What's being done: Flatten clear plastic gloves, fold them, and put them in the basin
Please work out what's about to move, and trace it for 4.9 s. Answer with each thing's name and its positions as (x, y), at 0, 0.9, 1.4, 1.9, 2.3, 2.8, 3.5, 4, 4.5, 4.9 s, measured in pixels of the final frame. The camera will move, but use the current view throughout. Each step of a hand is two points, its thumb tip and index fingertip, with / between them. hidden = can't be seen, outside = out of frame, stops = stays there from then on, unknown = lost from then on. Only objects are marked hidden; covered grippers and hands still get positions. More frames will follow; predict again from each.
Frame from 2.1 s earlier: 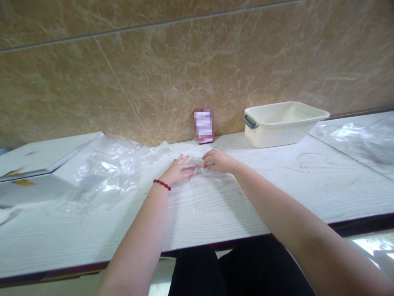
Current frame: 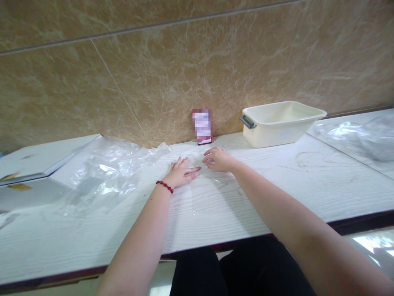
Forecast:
clear plastic glove: (201, 183) (202, 182) (203, 181) (202, 176) (206, 182) (206, 182) (211, 195) (208, 191) (206, 188) (207, 193)
right hand: (206, 165)/(202, 163) (208, 167)/(207, 163) (211, 164)/(208, 159) (219, 153)/(216, 152) (235, 209)/(234, 209) (232, 207)/(231, 205) (253, 229)/(230, 205) (232, 203)/(226, 205) (229, 192)/(226, 199) (234, 212)/(232, 214)

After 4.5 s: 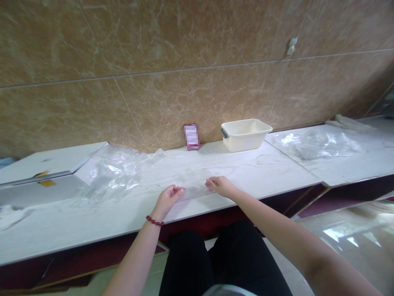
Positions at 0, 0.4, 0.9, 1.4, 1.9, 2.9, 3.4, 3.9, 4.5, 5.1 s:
clear plastic glove: (195, 183) (195, 187) (194, 183) (192, 178) (191, 178) (190, 178) (191, 178) (188, 179) (190, 179) (185, 180)
left hand: (183, 190)/(182, 189) (186, 202)/(187, 195) (183, 183)/(184, 186) (181, 174)/(181, 175) (179, 174)/(179, 175) (178, 183)/(173, 179) (178, 183)/(173, 178) (172, 174)/(170, 170) (181, 175)/(179, 171) (180, 175)/(177, 168)
right hand: (208, 180)/(206, 187) (210, 192)/(210, 195) (207, 180)/(208, 185) (205, 172)/(206, 172) (204, 172)/(204, 171) (204, 172)/(204, 165) (206, 171)/(208, 167) (206, 172)/(206, 166) (204, 169)/(204, 164) (184, 178)/(185, 170)

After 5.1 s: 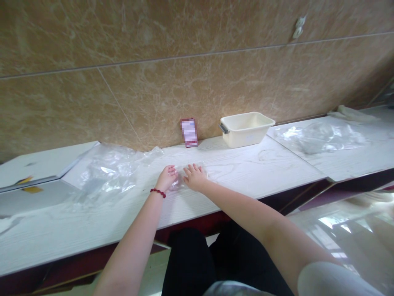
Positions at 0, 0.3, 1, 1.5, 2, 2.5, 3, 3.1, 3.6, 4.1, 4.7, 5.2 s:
clear plastic glove: (184, 178) (182, 178) (181, 178) (183, 179) (182, 179) (190, 177) (191, 174) (191, 174) (197, 175) (196, 175) (196, 175) (201, 167)
left hand: (179, 174)/(175, 167) (175, 173)/(173, 167) (174, 171)/(172, 167) (178, 184)/(173, 180) (175, 185)/(174, 180) (189, 170)/(192, 165) (190, 177)/(187, 168) (190, 178)/(185, 168) (194, 183)/(193, 172) (201, 190)/(199, 177) (197, 186)/(199, 177) (198, 171)/(200, 175)
right hand: (183, 177)/(184, 168) (183, 179)/(183, 171) (182, 179)/(182, 172) (182, 180)/(182, 171) (181, 182)/(182, 171) (192, 173)/(190, 167) (194, 176)/(197, 165) (195, 176)/(198, 165) (210, 186)/(208, 182) (206, 185)/(208, 187) (206, 180)/(208, 180) (211, 158)/(209, 161)

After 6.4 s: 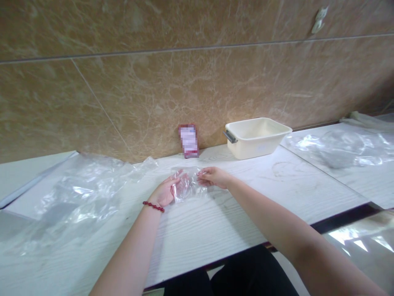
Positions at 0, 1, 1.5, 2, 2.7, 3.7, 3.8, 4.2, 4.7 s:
clear plastic glove: (188, 183) (193, 179) (192, 180) (193, 177) (189, 177) (193, 178) stops
left hand: (181, 180)/(183, 171) (182, 182)/(182, 179) (179, 176)/(180, 168) (182, 177)/(182, 172) (181, 177)/(181, 172) (186, 183)/(184, 169) (185, 182)/(183, 169) (185, 181)/(184, 170) (187, 185)/(184, 176)
right hand: (198, 176)/(199, 176) (202, 170)/(201, 172) (203, 171)/(202, 170) (201, 170)/(206, 165) (198, 177)/(197, 175) (200, 174)/(200, 173) (200, 174)/(200, 173) (199, 173)/(202, 174) (211, 170)/(209, 167)

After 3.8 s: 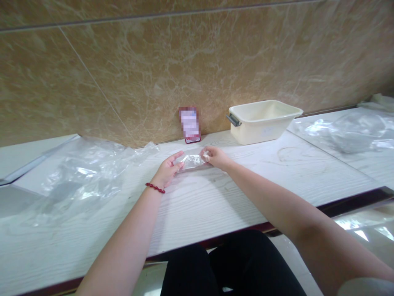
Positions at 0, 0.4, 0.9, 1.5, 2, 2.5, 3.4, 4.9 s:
left hand: (185, 164)/(183, 152) (184, 163)/(184, 153) (187, 168)/(185, 159) (191, 170)/(189, 160) (191, 171)/(189, 161) unknown
right hand: (200, 157)/(200, 156) (200, 156)/(202, 157) (212, 154)/(210, 152) (190, 174)/(187, 164) (199, 164)/(198, 156) (193, 161)/(192, 174) (197, 154)/(198, 155) (197, 154)/(198, 156)

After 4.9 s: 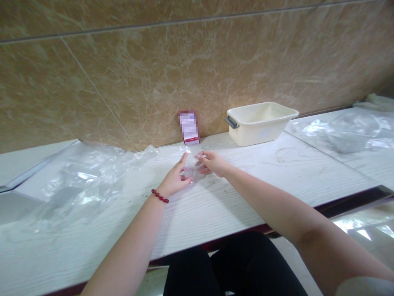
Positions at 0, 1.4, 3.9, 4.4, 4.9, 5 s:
clear plastic glove: (193, 165) (201, 150) hidden hidden hidden hidden
left hand: (193, 179)/(187, 152) (191, 171)/(187, 154) (191, 169)/(193, 163) stops
right hand: (196, 157)/(197, 159) (207, 142)/(207, 144) unknown

